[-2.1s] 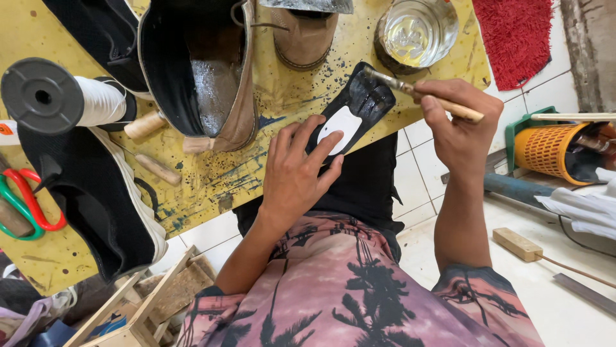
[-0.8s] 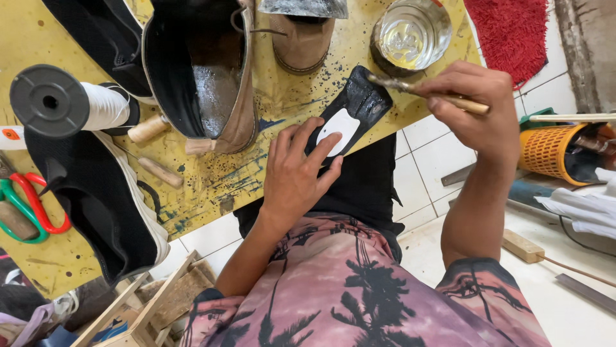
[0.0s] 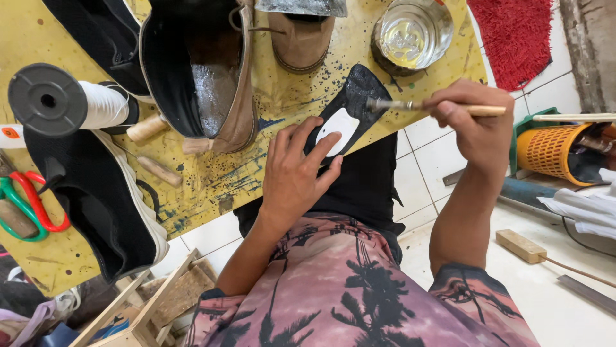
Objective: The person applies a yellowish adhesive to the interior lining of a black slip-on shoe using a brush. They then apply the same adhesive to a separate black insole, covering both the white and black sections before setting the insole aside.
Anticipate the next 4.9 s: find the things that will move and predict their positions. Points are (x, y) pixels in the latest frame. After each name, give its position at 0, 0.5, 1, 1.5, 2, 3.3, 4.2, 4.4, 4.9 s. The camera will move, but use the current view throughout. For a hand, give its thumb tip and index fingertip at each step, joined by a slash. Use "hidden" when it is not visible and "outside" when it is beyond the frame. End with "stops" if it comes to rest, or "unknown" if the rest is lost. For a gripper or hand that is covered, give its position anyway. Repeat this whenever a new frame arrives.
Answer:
wooden-handled glue brush: (436, 107) (438, 95) (459, 100) (478, 81) (460, 42) (424, 132) (420, 130) (398, 159) (414, 124)
left hand: (337, 152)/(336, 137) (336, 152)/(337, 136) (336, 152)/(336, 136) (336, 152)/(336, 136) (339, 150)/(337, 137) (321, 151)/(332, 135) (310, 146)/(322, 131) (311, 146)/(314, 136) (308, 148)/(313, 137)
right hand: (439, 99)/(427, 100) (439, 89)/(427, 89) (456, 91)/(444, 94) (495, 81)/(481, 71) (466, 25)/(449, 31) (431, 129)/(418, 126) (424, 126)/(413, 126) (399, 146)/(389, 152) (423, 121)/(409, 118)

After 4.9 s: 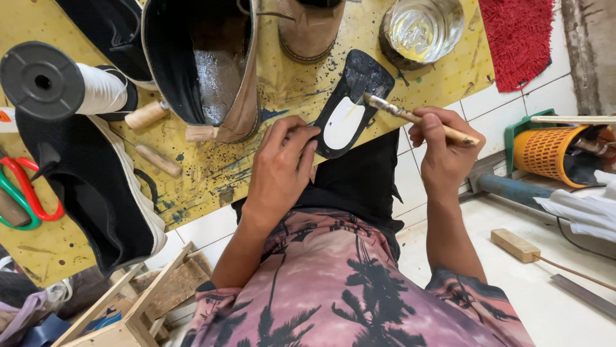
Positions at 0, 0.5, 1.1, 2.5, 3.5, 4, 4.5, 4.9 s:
wooden-handled glue brush: (420, 120) (385, 139) (380, 126) (493, 48) (512, 84) (401, 128) (377, 132) (381, 139)
right hand: (429, 117)/(415, 114) (379, 134)/(377, 133) (373, 132)/(372, 125) (490, 39)/(484, 33) (548, 70)/(523, 81) (395, 120)/(394, 125) (371, 136)/(368, 130) (375, 140)/(371, 138)

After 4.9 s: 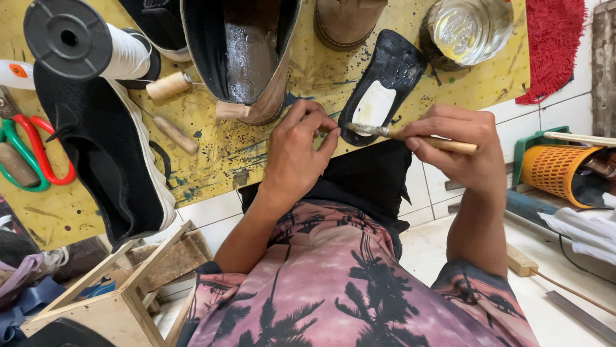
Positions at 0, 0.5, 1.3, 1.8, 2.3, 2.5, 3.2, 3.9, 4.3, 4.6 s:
wooden-handled glue brush: (411, 138) (422, 134) (402, 132) (435, 146) (440, 131) (466, 139) (530, 64) (458, 137) (463, 125) (458, 135)
left hand: (334, 131)/(332, 130) (333, 132)/(332, 131) (334, 132)/(332, 131) (333, 131)/(336, 128) (334, 132)/(336, 128) (332, 131)/(338, 124) (335, 133)/(344, 113) (335, 131)/(341, 108) stops
right hand: (404, 139)/(400, 136) (413, 140)/(411, 131) (397, 139)/(393, 133) (425, 144)/(419, 147) (432, 131)/(431, 127) (463, 134)/(456, 133) (539, 38)/(515, 43) (480, 125)/(458, 127) (473, 120)/(456, 119) (469, 128)/(451, 134)

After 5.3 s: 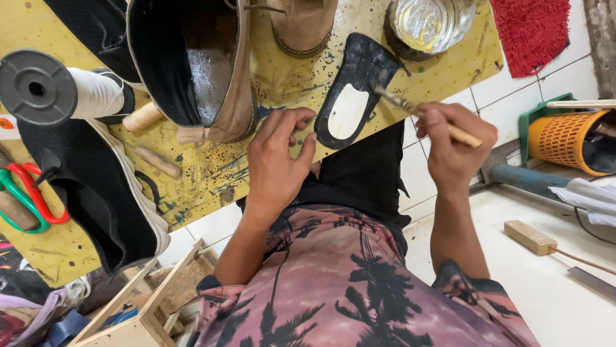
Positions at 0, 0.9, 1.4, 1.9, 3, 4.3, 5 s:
wooden-handled glue brush: (426, 116) (403, 140) (374, 139) (398, 142) (422, 145) (467, 27) outside
left hand: (310, 135)/(311, 114) (310, 133)/(313, 121) (312, 134)/(312, 122) (310, 135)/(312, 121) (309, 137)/(313, 124) (297, 127)/(301, 111) (302, 126)/(304, 111)
right hand: (431, 107)/(419, 109) (397, 129)/(393, 140) (370, 140)/(365, 139) (393, 137)/(389, 141) (416, 138)/(409, 141) (558, 6)/outside outside

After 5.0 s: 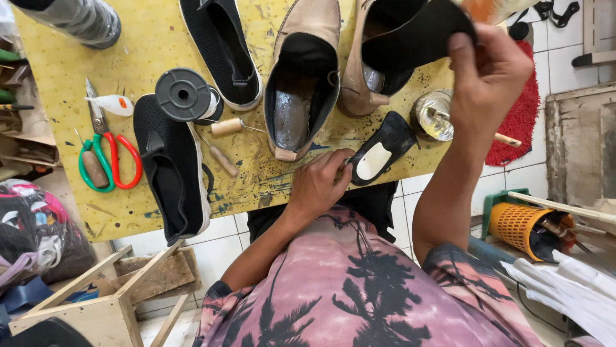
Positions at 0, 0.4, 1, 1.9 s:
plain black insole: (422, 39) (447, 73) (459, 148) (497, 182)
tan leather boot: (377, 50) (377, 50) (383, 50) (312, 260)
left hand: (347, 166)/(351, 156) (349, 168)/(352, 157) (385, 108)/(379, 81) outside/(260, 334)
right hand: (454, 30)/(452, 31) (490, 83)/(507, 60) (501, 160)/(530, 149) (501, 185)/(527, 152)

